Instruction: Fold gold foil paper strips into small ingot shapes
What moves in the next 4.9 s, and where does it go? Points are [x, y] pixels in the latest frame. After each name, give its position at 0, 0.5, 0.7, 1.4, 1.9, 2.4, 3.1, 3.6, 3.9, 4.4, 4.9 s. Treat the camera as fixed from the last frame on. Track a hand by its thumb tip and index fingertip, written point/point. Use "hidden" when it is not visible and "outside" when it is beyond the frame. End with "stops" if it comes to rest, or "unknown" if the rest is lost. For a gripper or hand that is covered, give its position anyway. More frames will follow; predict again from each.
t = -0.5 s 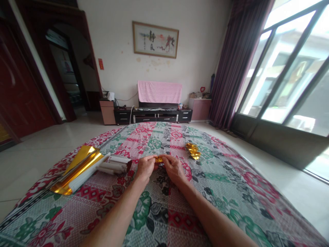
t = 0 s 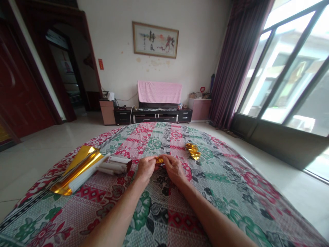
right hand: [163, 157]/[158, 157] [164, 157]/[159, 156] [163, 158]/[159, 157] [164, 157]/[158, 158] [164, 157]/[159, 157] [163, 160]/[160, 155] [164, 157]/[162, 153] [159, 162]/[160, 153] [162, 161]/[157, 157] [163, 158]/[160, 156] [164, 157]/[160, 155]

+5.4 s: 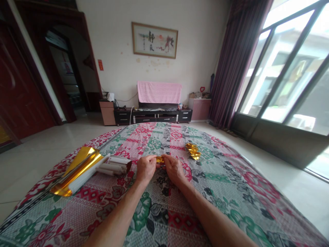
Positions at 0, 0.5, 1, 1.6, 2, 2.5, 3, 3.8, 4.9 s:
folded gold foil ingot: [160, 160] [159, 160] [159, 160] [159, 160] [159, 159] [159, 157] [157, 159] [161, 158] [165, 155]
left hand: [154, 158]/[158, 155] [155, 158]/[159, 156] [155, 158]/[159, 156] [155, 159]/[158, 156] [155, 159]/[157, 155] [152, 157]/[155, 154] [152, 159]/[156, 159] [156, 160]/[159, 164] [156, 164]/[159, 162]
right hand: [165, 158]/[160, 156] [165, 158]/[160, 156] [165, 158]/[160, 156] [165, 158]/[160, 156] [165, 158]/[160, 156] [165, 162]/[163, 152] [167, 162]/[161, 159] [169, 161]/[165, 159] [173, 158]/[168, 157]

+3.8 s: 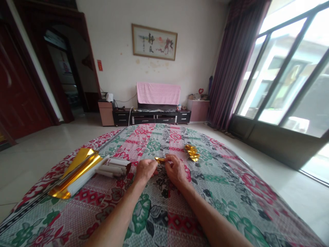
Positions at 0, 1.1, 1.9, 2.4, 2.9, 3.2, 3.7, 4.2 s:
folded gold foil ingot: [160, 159] [164, 157] [195, 158] stops
left hand: [156, 161]/[158, 165] [156, 165]/[159, 163] [156, 165]/[159, 164] [156, 165]/[159, 164] [156, 165]/[159, 164] [154, 165]/[158, 163] [152, 164]/[156, 162] [151, 161]/[155, 158]
right hand: [169, 162]/[164, 161] [173, 160]/[168, 159] [203, 162]/[199, 161] [206, 162]/[200, 159] [208, 160]/[202, 156] [176, 163]/[170, 161] [164, 167]/[158, 164] [161, 165]/[155, 163]

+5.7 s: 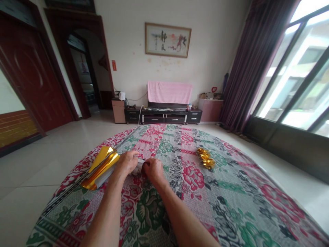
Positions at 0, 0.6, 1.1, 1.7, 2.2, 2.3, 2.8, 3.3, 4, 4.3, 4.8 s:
white-backed gold foil sheet: [140, 165] [148, 166] [170, 167] [173, 168] [176, 163] [176, 163] [177, 164] [177, 166] [179, 163] [176, 162] [176, 162]
left hand: [135, 158]/[139, 153] [141, 158]/[142, 156] [147, 149]/[148, 146] [169, 170]/[170, 170] [172, 162]/[171, 162] [173, 163]/[172, 161] [174, 161]/[176, 158] [172, 165]/[177, 162] [174, 163]/[177, 159] [173, 162]/[175, 162] [171, 161]/[171, 161]
right hand: [146, 164]/[144, 165] [156, 167]/[150, 169] [176, 165]/[172, 165] [180, 161]/[178, 159] [184, 160]/[180, 160] [184, 160]/[180, 160] [180, 164]/[178, 160] [177, 169]/[177, 154] [177, 167]/[174, 162] stops

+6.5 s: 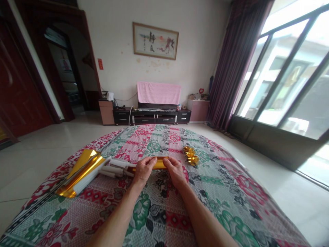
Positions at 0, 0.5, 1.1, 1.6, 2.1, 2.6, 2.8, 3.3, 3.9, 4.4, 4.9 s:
left hand: [156, 158]/[158, 160] [157, 159]/[158, 162] [157, 159]/[157, 159] [157, 160]/[157, 159] [158, 161]/[158, 164] [155, 157]/[155, 160] [155, 156]/[155, 158] [155, 155]/[155, 155] [155, 154]/[156, 154] [155, 155]/[156, 155] [158, 160]/[159, 160]
right hand: [165, 159]/[162, 160] [166, 158]/[164, 159] [165, 159]/[163, 159] [163, 161]/[161, 161] [162, 161]/[160, 163] [160, 163]/[158, 163] [160, 162]/[159, 163] [160, 162]/[158, 161] [157, 165]/[155, 164] [158, 165]/[156, 161] [164, 162]/[164, 158]

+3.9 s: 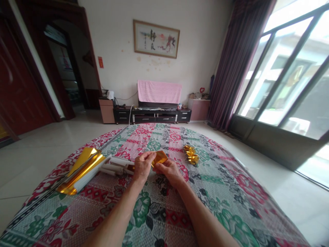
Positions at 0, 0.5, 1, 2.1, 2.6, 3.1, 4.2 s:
white-backed gold foil sheet: [159, 158] [160, 159] [162, 161] [162, 164] stops
left hand: [155, 153]/[156, 152] [156, 154]/[157, 154] [158, 158]/[159, 159] [156, 161]/[158, 160] [156, 159]/[156, 153] [155, 159]/[157, 153] [156, 161]/[158, 159]
right hand: [157, 164]/[155, 163] [158, 164]/[156, 159] [164, 161]/[164, 156] [167, 162]/[165, 160] [165, 162]/[165, 155] [166, 161]/[165, 159] [166, 161]/[164, 159]

